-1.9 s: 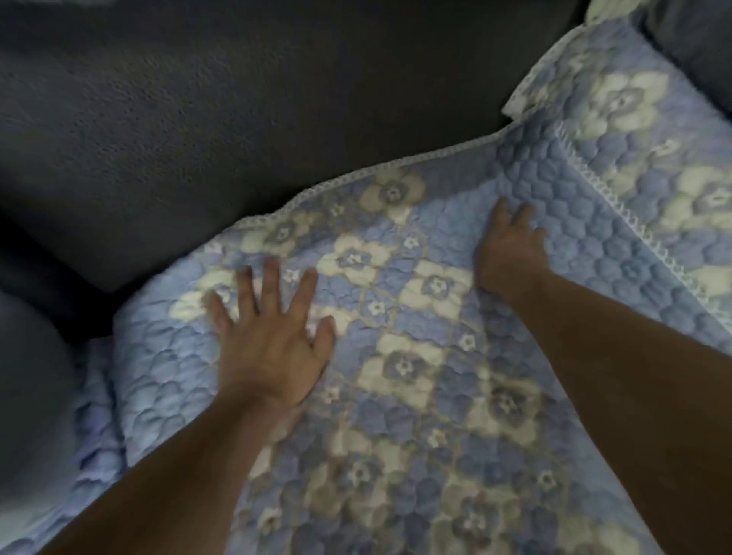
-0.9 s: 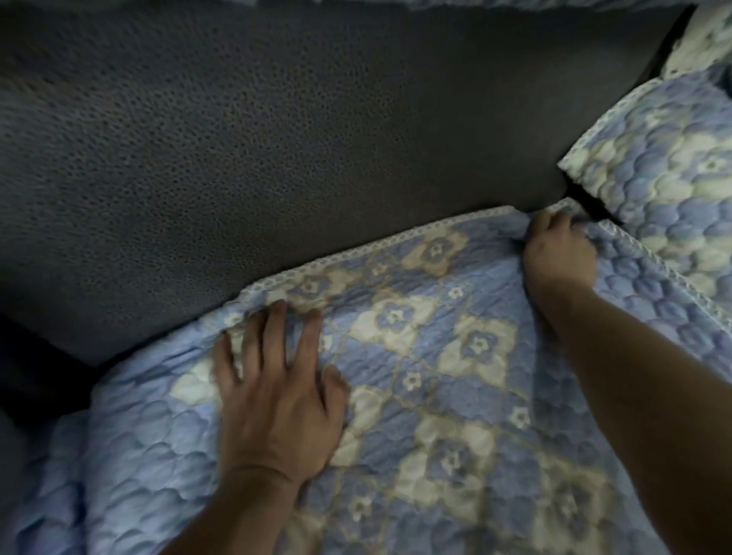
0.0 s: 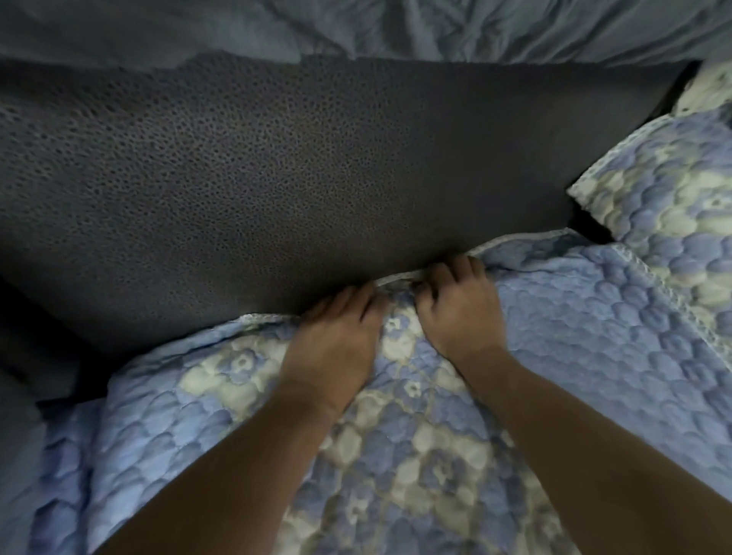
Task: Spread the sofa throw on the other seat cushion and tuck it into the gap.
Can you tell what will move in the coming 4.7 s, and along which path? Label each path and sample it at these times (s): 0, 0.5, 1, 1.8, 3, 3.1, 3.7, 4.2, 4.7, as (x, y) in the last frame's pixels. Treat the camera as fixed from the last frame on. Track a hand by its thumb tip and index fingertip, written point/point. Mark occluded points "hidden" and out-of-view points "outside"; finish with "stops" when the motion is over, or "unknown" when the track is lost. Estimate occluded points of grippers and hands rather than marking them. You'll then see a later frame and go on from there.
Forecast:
lavender floral quilted sofa throw: (423, 446) (428, 430) (457, 422) (464, 397) (424, 445) (416, 456) (373, 460) (367, 470) (378, 466)
left hand: (358, 328)/(366, 307) (395, 284)/(379, 302) (397, 284)/(380, 301) (392, 290)/(371, 304) (388, 286)/(379, 296) (359, 318)/(350, 330) (256, 350)/(245, 357) (247, 328)/(234, 323) (230, 348)/(215, 340)
right hand: (432, 288)/(441, 290) (426, 298)/(437, 309) (506, 271)/(512, 275) (516, 250)/(524, 245) (414, 300)/(412, 305) (419, 303)/(418, 304) (418, 304)/(424, 304) (422, 302)/(424, 299) (420, 301)/(424, 298)

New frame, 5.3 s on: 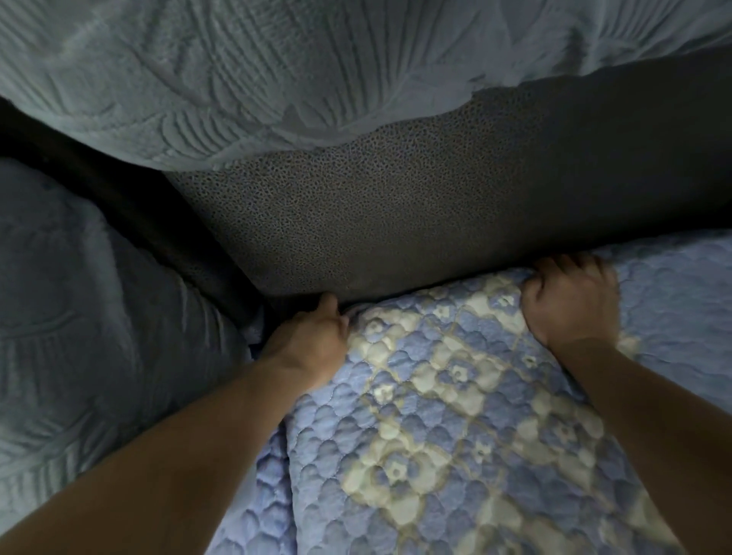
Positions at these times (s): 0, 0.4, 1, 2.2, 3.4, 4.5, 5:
lavender floral quilted sofa throw: (480, 435) (482, 430) (510, 437) (727, 532) outside outside outside
left hand: (344, 312)/(332, 320) (359, 274)/(371, 296) (367, 348)/(347, 326) outside outside outside outside
right hand: (544, 279)/(549, 277) (544, 275)/(549, 274) (544, 276)/(550, 277) outside outside unknown

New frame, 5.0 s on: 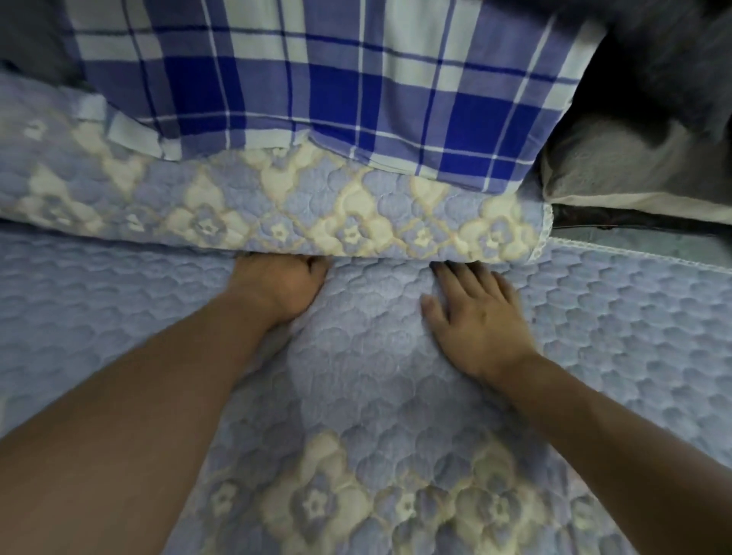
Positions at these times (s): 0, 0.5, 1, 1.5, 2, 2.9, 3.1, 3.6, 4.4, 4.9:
lavender floral quilted sofa throw: (377, 435) (378, 440) (347, 429) (350, 418) (410, 440) (663, 470) outside outside outside outside
left hand: (320, 253)/(302, 266) (302, 255)/(293, 268) (290, 254)/(278, 221) (315, 267)/(304, 246) (387, 295)/(366, 255) outside outside outside outside outside
right hand: (429, 298)/(437, 263) (412, 293)/(433, 256) (419, 275)/(430, 238) (397, 267)/(415, 269) (430, 270)/(438, 259) outside outside outside outside outside

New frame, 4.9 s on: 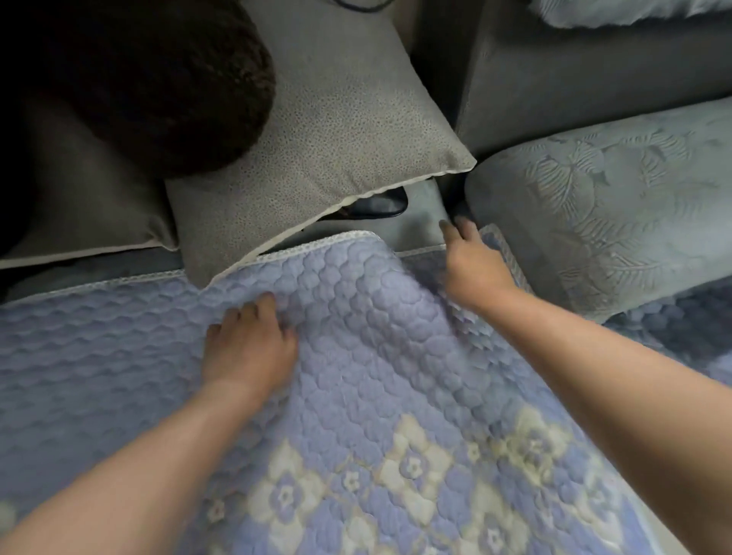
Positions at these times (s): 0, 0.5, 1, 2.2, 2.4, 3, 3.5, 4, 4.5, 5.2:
lavender floral quilted sofa throw: (332, 435) (335, 428) (135, 535) outside outside outside outside (316, 513) (455, 453) (534, 464)
left hand: (287, 323)/(267, 295) (291, 270)/(258, 250) (320, 502)/(307, 429) outside outside outside outside outside outside/(587, 511) (660, 468)/(577, 474)
right hand: (452, 271)/(446, 227) (459, 213)/(466, 190) (383, 380)/(392, 336) unknown

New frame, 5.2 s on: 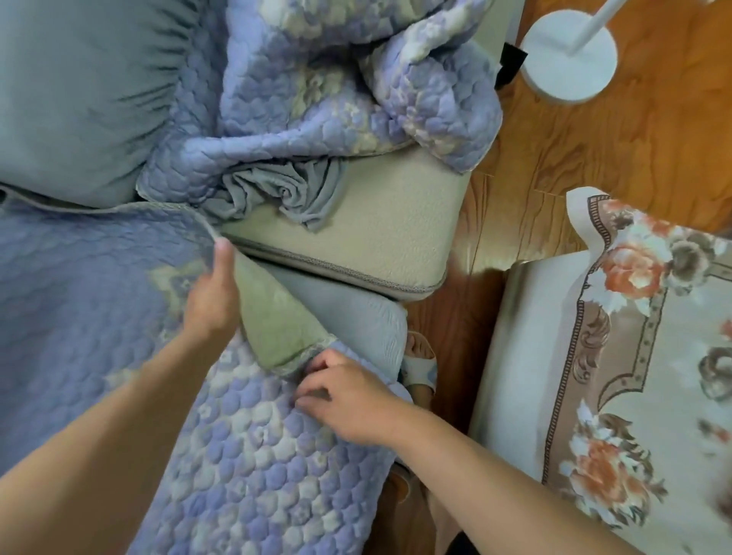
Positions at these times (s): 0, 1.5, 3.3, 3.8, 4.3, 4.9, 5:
lavender floral quilted sofa throw: (126, 355) (138, 373) (173, 410) (210, 383) (216, 385) (139, 419) (156, 451)
left hand: (233, 239)/(247, 282) (317, 311)/(307, 267) (85, 271)/(85, 236) unknown
right hand: (296, 395)/(292, 396) (368, 341)/(370, 303) (173, 281)/(197, 244) (121, 255)/(148, 233) (93, 219)/(148, 235) (195, 302)/(214, 262) (231, 295)/(253, 259)

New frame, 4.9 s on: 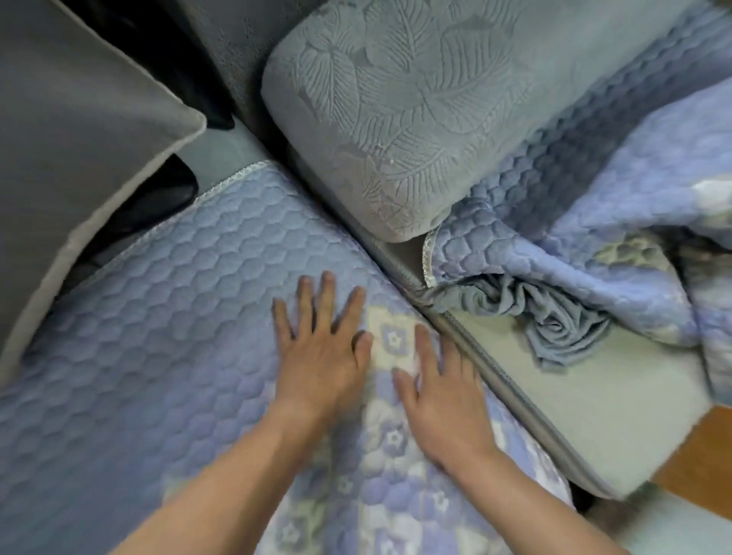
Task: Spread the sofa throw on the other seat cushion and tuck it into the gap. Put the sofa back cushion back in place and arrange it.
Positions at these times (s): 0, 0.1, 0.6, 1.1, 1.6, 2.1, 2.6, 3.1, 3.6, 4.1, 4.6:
lavender floral quilted sofa throw: (194, 389) (190, 433) (119, 544) stops
left hand: (362, 335)/(354, 292) (352, 411)/(340, 362) outside/(354, 548) outside unknown
right hand: (400, 372)/(424, 334) (437, 387)/(458, 352) (455, 546)/(417, 490) outside unknown

